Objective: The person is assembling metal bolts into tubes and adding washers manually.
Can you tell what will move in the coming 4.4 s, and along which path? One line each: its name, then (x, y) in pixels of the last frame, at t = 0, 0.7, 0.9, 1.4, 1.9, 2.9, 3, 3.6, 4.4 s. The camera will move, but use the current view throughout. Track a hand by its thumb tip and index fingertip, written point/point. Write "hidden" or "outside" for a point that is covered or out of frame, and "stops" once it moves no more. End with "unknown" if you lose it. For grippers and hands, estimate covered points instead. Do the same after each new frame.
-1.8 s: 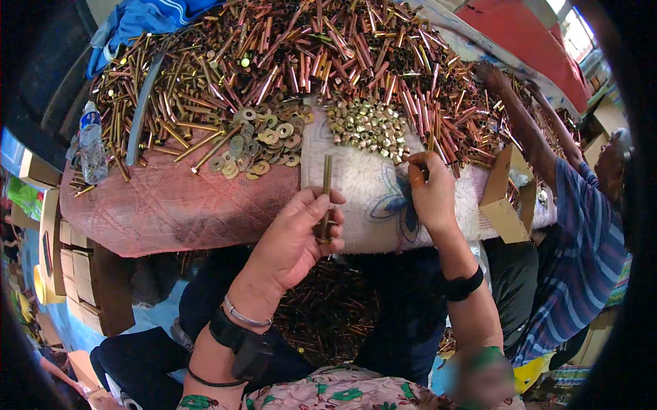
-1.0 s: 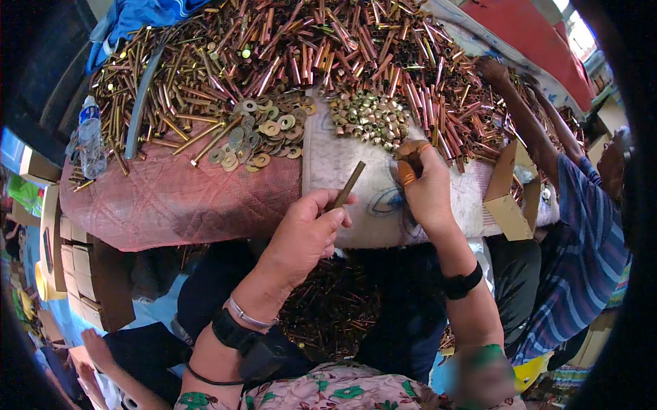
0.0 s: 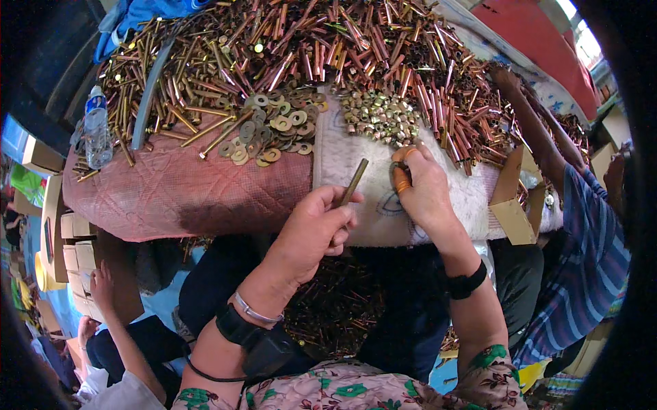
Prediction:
long brass bolt: (350, 189) (355, 188) (351, 189) (350, 191) (357, 195) (361, 211) (363, 211) (361, 205) (356, 209)
metal sleeve tube: hidden (423, 103) (434, 122) (442, 154) (421, 155) (372, 203) (372, 202) (366, 200) (363, 204)
small brass cone nut: hidden (393, 165) (393, 165) (393, 165) (393, 165) (393, 165) (393, 165) (389, 175) (382, 191)
left hand: (350, 204)/(358, 203) (353, 209)/(358, 206) (349, 207)/(354, 207) (347, 209)/(354, 208) (352, 213)/(359, 212) (352, 208)/(359, 216) (352, 208)/(359, 215) (351, 211)/(354, 212) (349, 217)/(348, 216)
right hand: (400, 170)/(402, 158) (430, 125)/(431, 108) (434, 148)/(433, 133) (445, 168)/(445, 152) (433, 146)/(432, 136) (361, 209)/(361, 212) (367, 206)/(367, 209) (392, 168)/(398, 162) (387, 190)/(382, 183)

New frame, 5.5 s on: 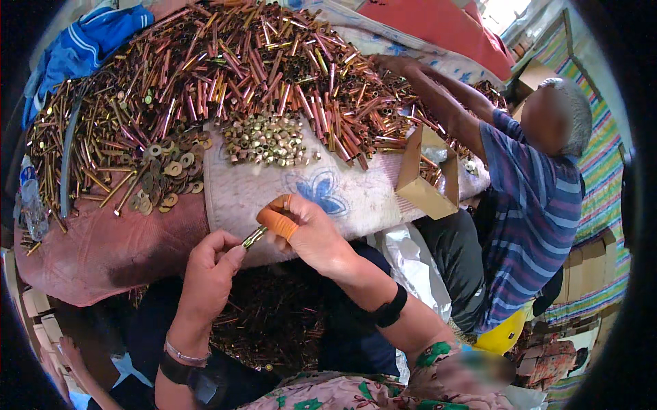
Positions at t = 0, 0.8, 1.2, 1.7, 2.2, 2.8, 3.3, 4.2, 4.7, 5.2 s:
long brass bolt: (249, 241) (259, 246) (261, 245) (263, 251) hidden hidden hidden hidden hidden hidden
metal sleeve tube: (254, 237) (264, 241) (266, 242) (269, 248) hidden hidden hidden hidden hidden hidden
long brass bolt: (130, 191) (130, 191) (130, 191) (130, 191) (130, 191) (122, 182) (140, 174) (206, 189) (210, 186) (204, 184)
flat metal washer: hidden hidden hidden hidden hidden hidden (198, 149) (219, 167) hidden hidden
left hand: (242, 249)/(242, 252) (252, 253)/(251, 254) (254, 255)/(253, 256) (256, 262)/(253, 260) (255, 265)/(252, 257) (131, 197)/(127, 190) (138, 201)/(135, 195) (199, 212)/(202, 211) (199, 199)/(205, 196) (201, 204)/(205, 210)
right hand: (263, 215)/(268, 224) (278, 222)/(278, 229) (280, 225)/(283, 231) (278, 227)/(288, 230) (251, 181)/(253, 175) (196, 166)/(196, 149) (198, 162)/(202, 152) (230, 167)/(223, 165) (216, 209)/(215, 198) (240, 166)/(238, 157)

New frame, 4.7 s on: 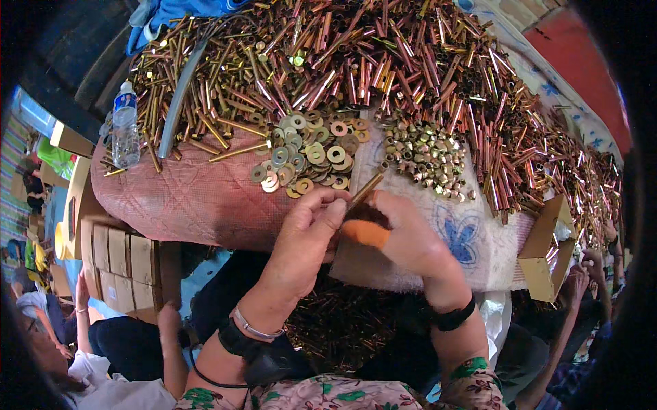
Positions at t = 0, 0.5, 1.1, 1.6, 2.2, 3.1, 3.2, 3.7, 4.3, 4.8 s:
long brass bolt: (361, 194) (356, 191) (355, 194) (375, 201) (390, 211) (376, 215) (378, 219) (372, 220) (353, 211) (366, 214)
copper-coloured sleeve tube: hidden hidden hidden hidden (469, 122) (427, 178) (425, 180) (393, 203) (360, 200) (371, 207)
small brass cone nut: hidden hidden hidden hidden (386, 181) (386, 181) (386, 181) (386, 181) (396, 186) (405, 192)
left hand: (341, 201)/(347, 198) (342, 209)/(342, 215) (341, 209)/(345, 215) (357, 219)/(360, 222) (372, 227)/(375, 232) (359, 228)/(362, 231) (359, 231)/(362, 233) (365, 226)/(364, 220) (349, 222)/(356, 219) (359, 225)/(363, 226)
right hand: (356, 219)/(357, 203) (393, 174)/(394, 165) (391, 181)/(394, 168) (423, 172)/(427, 159) (470, 138)/(476, 117) (433, 185)/(427, 173) (432, 185)/(427, 172) (385, 223)/(386, 206) (395, 193)/(392, 176) (420, 188)/(407, 176)

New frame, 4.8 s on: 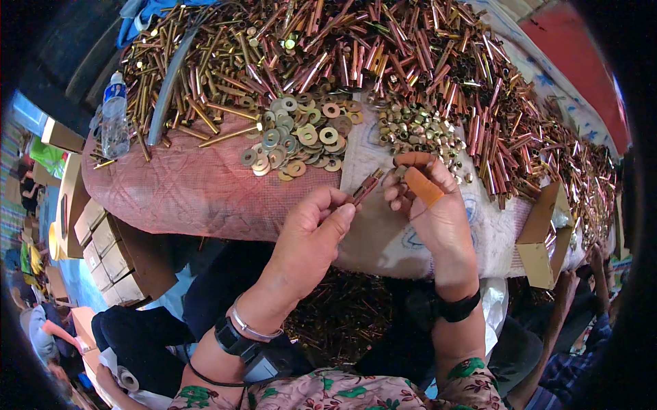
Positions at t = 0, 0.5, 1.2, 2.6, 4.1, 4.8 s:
long brass bolt: (360, 194) (367, 198) (367, 208) (367, 218) hidden hidden
copper-coloured sleeve tube: (365, 189) (372, 194) (372, 205) (375, 214) hidden hidden
small brass cone nut: (400, 172) (398, 178) (395, 188) hidden hidden hidden
left hand: (353, 207)/(358, 209) (358, 211)/(362, 212) (359, 219)/(360, 223) (359, 226)/(358, 229) (252, 158)/(245, 152) (249, 144)/(246, 143)
right hand: (415, 169)/(401, 157) (411, 177)/(404, 164) (398, 190)/(398, 181) (391, 199)/(398, 199) (382, 199)/(384, 193) (410, 174)/(412, 165)

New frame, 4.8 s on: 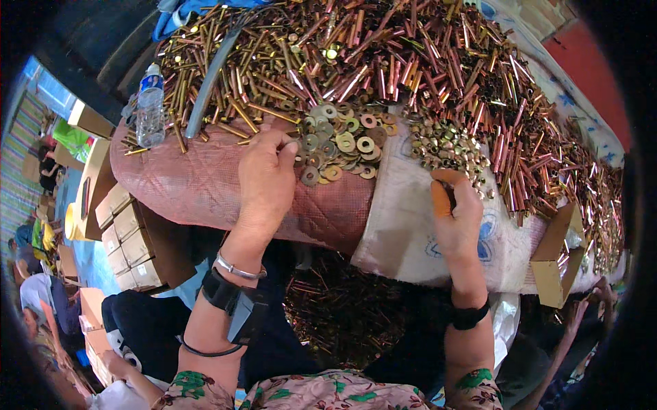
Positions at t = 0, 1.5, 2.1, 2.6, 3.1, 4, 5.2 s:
long brass bolt: (275, 145) hidden (330, 188) (362, 208) (393, 210) (403, 205) (409, 201)
flat metal washer: hidden (281, 153) hidden hidden (374, 181) (424, 234) hidden
left hand: (293, 146)/(290, 145) (275, 155)/(286, 148) (299, 155)/(315, 153) (331, 169)/(349, 173) (360, 174)/(380, 176) (405, 202)/(424, 203) (406, 222)/(413, 223)
right hand: (439, 187)/(441, 179) (335, 169)/(338, 159) (367, 216)/(371, 208) (390, 250)/(395, 239) (408, 248)/(416, 238) (453, 227)/(461, 217) (431, 214)/(433, 199)

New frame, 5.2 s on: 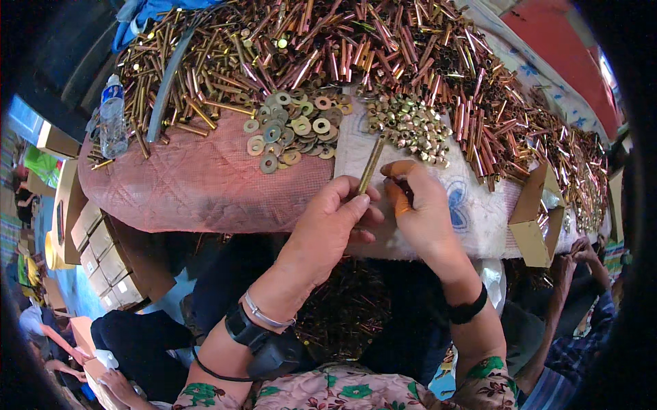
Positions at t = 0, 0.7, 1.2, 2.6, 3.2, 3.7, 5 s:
long brass bolt: (368, 173) (362, 170) (370, 173) (363, 184) (377, 198) (385, 205) (370, 222)
copper-coloured sleeve tube: hidden (461, 119) (462, 122) (430, 179) (429, 187) (436, 178) (390, 206)
left hand: (368, 196)/(376, 197) (362, 189)/(367, 198) (367, 193)/(373, 203) (364, 193)/(379, 196) (371, 215)/(383, 214) (372, 224)/(381, 224) (367, 216)/(374, 212)
right hand: (394, 187)/(395, 172) (403, 183)/(405, 171) (467, 147)/(465, 130) (434, 175)/(434, 172) (442, 185)/(433, 176) (452, 176)/(440, 163) (383, 214)/(380, 213)

